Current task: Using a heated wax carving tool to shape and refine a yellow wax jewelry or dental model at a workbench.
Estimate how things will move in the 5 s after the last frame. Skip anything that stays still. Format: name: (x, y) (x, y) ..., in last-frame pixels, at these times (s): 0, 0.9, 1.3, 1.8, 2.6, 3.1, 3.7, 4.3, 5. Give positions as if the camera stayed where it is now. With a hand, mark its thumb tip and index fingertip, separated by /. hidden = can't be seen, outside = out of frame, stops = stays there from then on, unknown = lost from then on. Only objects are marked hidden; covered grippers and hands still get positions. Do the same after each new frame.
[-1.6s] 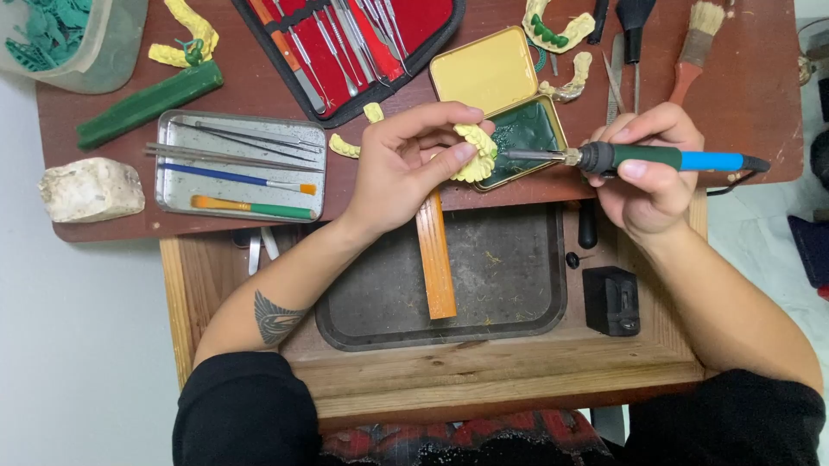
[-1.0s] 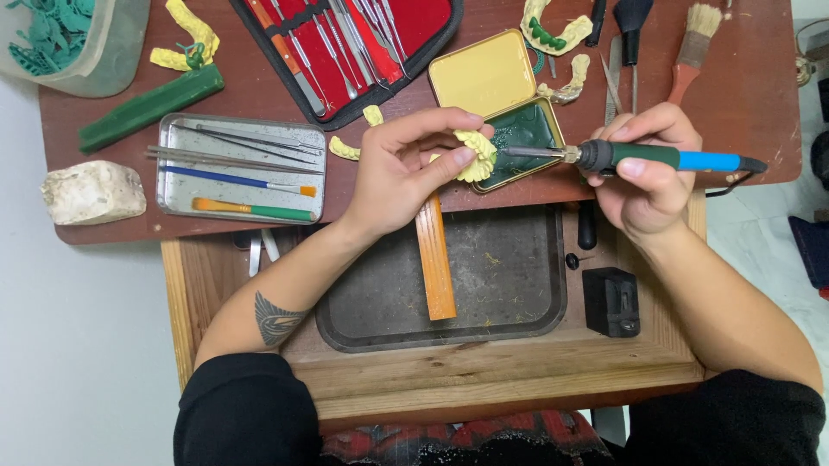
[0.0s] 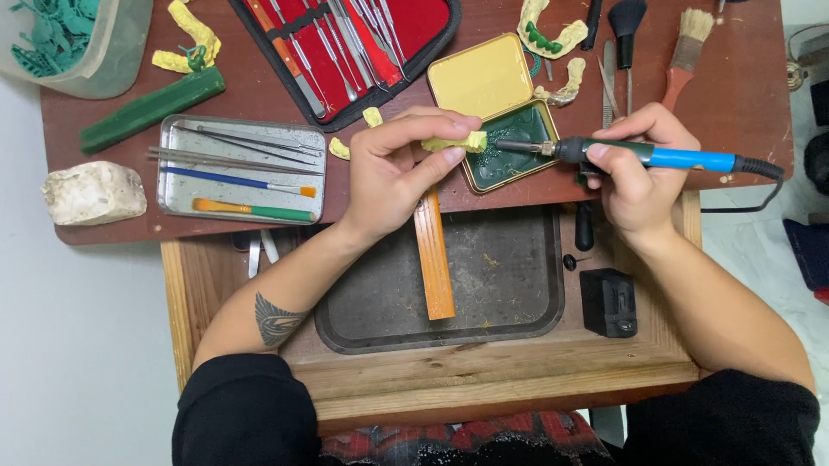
right hand: (596, 144)/(606, 145) (597, 143)/(606, 144) (602, 143)/(611, 145) (611, 141)/(617, 139) (605, 170)/(608, 146) stops

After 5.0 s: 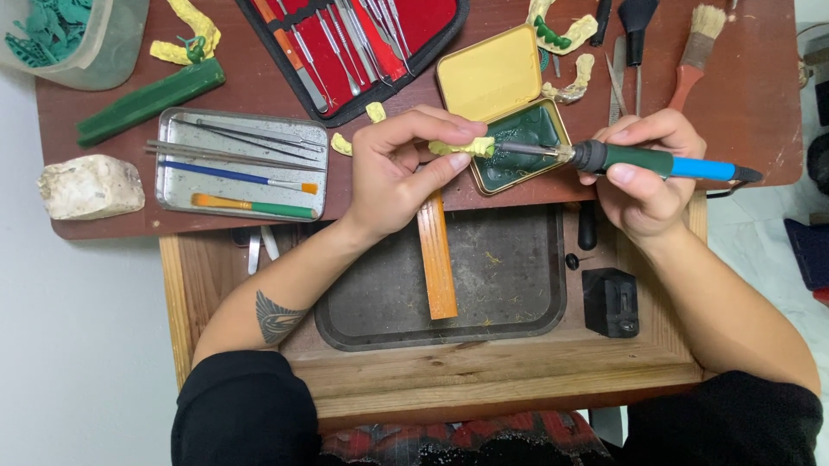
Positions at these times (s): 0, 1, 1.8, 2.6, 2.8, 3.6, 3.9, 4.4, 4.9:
yellow dental arch model: (470, 148) (470, 147) (470, 146) (484, 155) (487, 156) (486, 160) (474, 146) (482, 155) (482, 159)
blue and green heated wax pen: (635, 160) (635, 160) (636, 160) (652, 149) (654, 148) (652, 159) (653, 151) (659, 149) (660, 150)
left hand: (469, 157)/(469, 140) (468, 156)/(469, 138) (469, 156)/(469, 138) (462, 175)/(456, 169) (461, 178)/(455, 172) (463, 147)/(453, 116) (461, 125)/(456, 95) (476, 151)/(477, 92) (479, 152)/(487, 116)
right hand: (612, 169)/(619, 143) (612, 169)/(619, 143) (614, 169)/(619, 143) (645, 157)/(645, 132) (646, 154)/(647, 130) (614, 147)/(624, 144) (619, 140)/(632, 144) (624, 138)/(636, 144) (627, 138)/(638, 142)

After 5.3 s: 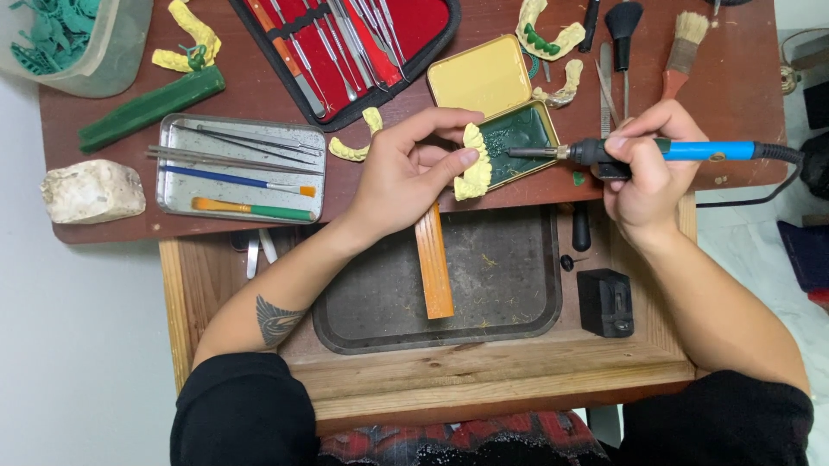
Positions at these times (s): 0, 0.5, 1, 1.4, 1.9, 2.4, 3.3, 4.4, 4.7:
blue and green heated wax pen: (648, 151) (647, 152) (647, 150) (653, 152) (631, 161) (623, 165) stops
left hand: (472, 154)/(479, 122) (473, 153)/(480, 123) (474, 155)/(479, 123) (470, 152)/(473, 120) (469, 153)/(455, 132) (467, 159)/(448, 141) stops
right hand: (617, 139)/(628, 145) (613, 141)/(627, 147) (614, 139)/(626, 145) (637, 146)/(637, 137) (610, 163)/(611, 145) (601, 165)/(604, 149) stops

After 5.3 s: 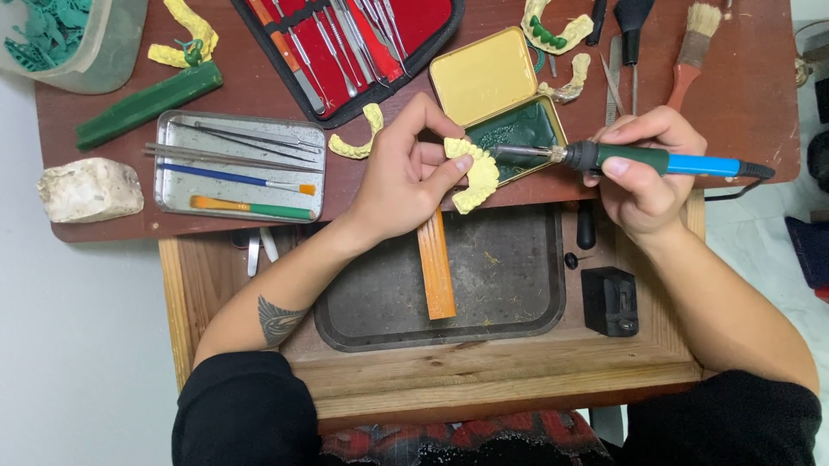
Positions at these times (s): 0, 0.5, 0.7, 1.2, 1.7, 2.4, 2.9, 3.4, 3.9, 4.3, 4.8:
blue and green heated wax pen: (631, 159) (631, 162) (633, 160) (632, 161) (632, 160) (633, 161) (634, 160) (647, 152) (653, 151) stops
left hand: (471, 158)/(451, 141) (471, 158)/(452, 140) (471, 158)/(452, 140) (471, 158)/(452, 140) (470, 159)/(451, 141) (471, 159)/(452, 142) (471, 158)/(452, 141) (472, 153)/(463, 135) (472, 156)/(463, 143) (475, 155)/(466, 139) (473, 141)/(481, 105)
right hand: (608, 159)/(611, 142) (608, 161)/(613, 144) (609, 159)/(614, 144) (607, 160)/(612, 143) (608, 159)/(611, 142) (609, 161)/(615, 144) (613, 160)/(616, 144) (630, 154)/(630, 131) (629, 148)/(635, 135) (615, 142)/(623, 140) (623, 139)/(632, 141)

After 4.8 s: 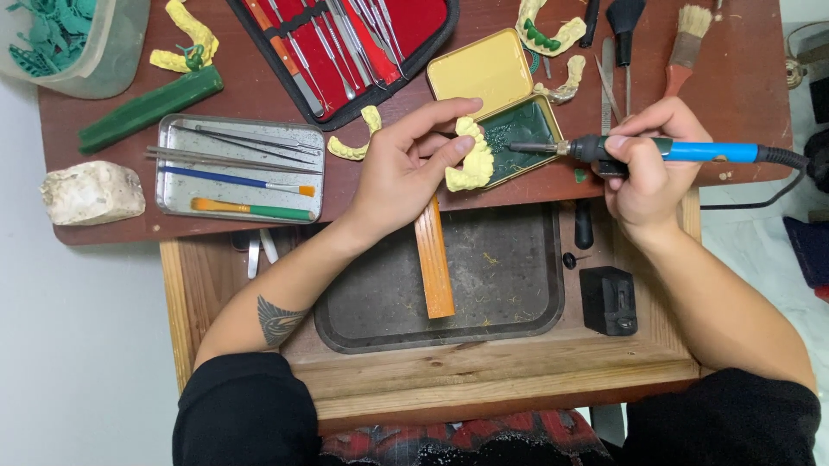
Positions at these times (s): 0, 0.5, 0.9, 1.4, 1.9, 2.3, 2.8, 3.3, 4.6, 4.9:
yellow dental arch model: (475, 157) (474, 156) (479, 161) (483, 163) (487, 167) (491, 171) stops
blue and green heated wax pen: (649, 150) (649, 147) (650, 147) (652, 147) (649, 146) (656, 148) (635, 158) stops
left hand: (469, 142)/(476, 106) (472, 149)/(471, 98) (475, 152)/(474, 120) (478, 158)/(470, 127) (480, 164)/(468, 137) (483, 173)/(460, 150) (480, 169)/(457, 144) stops
right hand: (617, 139)/(625, 141) (617, 134)/(626, 140) (617, 136)/(625, 142) (621, 134)/(629, 140) (617, 133)/(626, 141) (642, 141)/(641, 129) (613, 160)/(616, 141) stops

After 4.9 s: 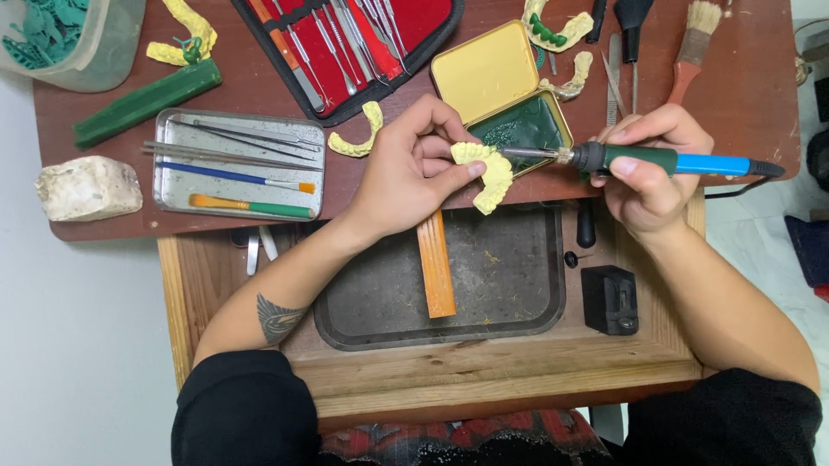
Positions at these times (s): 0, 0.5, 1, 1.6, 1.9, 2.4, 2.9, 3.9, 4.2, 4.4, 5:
yellow dental arch model: (495, 171) (493, 171) (494, 171) (491, 171) (491, 171) (489, 167) (477, 143) stops
blue and green heated wax pen: (640, 159) (640, 159) (641, 158) (642, 160) (641, 160) (652, 147) (651, 152) (657, 147) stops
left hand: (484, 166)/(463, 141) (484, 167)/(463, 142) (484, 166)/(463, 141) (482, 164)/(464, 141) (483, 164)/(463, 141) (483, 157)/(468, 131) (466, 132)/(455, 101) (474, 139)/(476, 101) stops
right hand: (616, 158)/(622, 144) (616, 158)/(622, 141) (617, 157)/(623, 140) (617, 158)/(624, 143) (616, 158)/(623, 143) (638, 147)/(637, 126) (623, 149)/(640, 135) (622, 138)/(636, 133) stops

